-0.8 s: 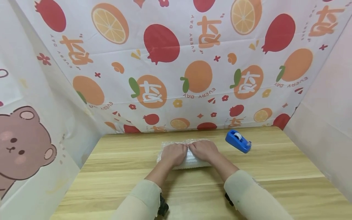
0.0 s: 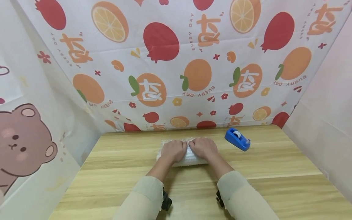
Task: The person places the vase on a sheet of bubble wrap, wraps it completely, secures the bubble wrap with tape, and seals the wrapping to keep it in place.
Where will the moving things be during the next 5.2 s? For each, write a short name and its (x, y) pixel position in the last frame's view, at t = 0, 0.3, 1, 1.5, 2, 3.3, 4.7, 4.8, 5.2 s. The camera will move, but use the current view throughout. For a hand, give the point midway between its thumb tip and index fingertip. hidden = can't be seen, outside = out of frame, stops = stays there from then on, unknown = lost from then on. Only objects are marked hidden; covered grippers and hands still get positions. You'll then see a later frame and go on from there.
left hand: (174, 146) (175, 146) (175, 145) (175, 144) (175, 142) (175, 140) (182, 154) stops

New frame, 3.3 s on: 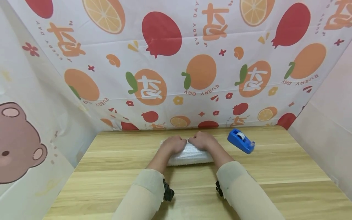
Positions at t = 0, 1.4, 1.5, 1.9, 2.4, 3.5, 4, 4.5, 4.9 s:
bubble-wrapped vase: (188, 154) (188, 161) (188, 161) (189, 162) (187, 162) (187, 161) (187, 160) stops
left hand: (175, 141) (183, 157) (183, 157) (183, 156) (182, 154) (180, 148) (177, 145) (178, 144) (175, 143)
right hand: (182, 143) (184, 148) (185, 148) (183, 145) (180, 155) (184, 159) stops

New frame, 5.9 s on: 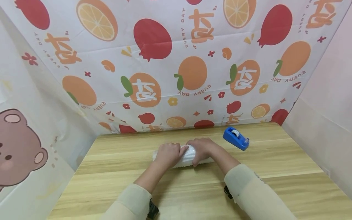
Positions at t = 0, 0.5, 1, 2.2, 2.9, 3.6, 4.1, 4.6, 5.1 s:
left hand: (172, 152) (175, 160) (174, 159) (174, 159) (175, 162) (173, 162) (174, 159) (174, 155) (174, 151)

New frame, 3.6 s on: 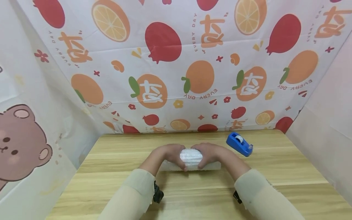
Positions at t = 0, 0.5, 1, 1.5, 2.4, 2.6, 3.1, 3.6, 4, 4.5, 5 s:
left hand: (177, 164) (177, 161) (178, 157) (178, 153) (177, 156) (177, 156) (177, 156) (175, 155) (176, 156) (175, 160) (175, 161)

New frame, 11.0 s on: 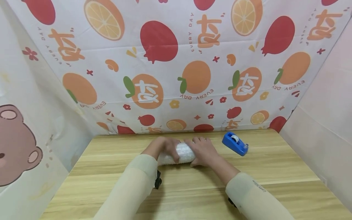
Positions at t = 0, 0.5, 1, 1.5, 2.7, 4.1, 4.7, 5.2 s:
bubble-wrapped vase: (184, 153) (184, 153) (184, 153) (184, 152) (186, 153) (182, 152) (186, 157) (190, 158)
left hand: (170, 157) (172, 157) (172, 156) (173, 154) (172, 158) (175, 150) (179, 159) (187, 166)

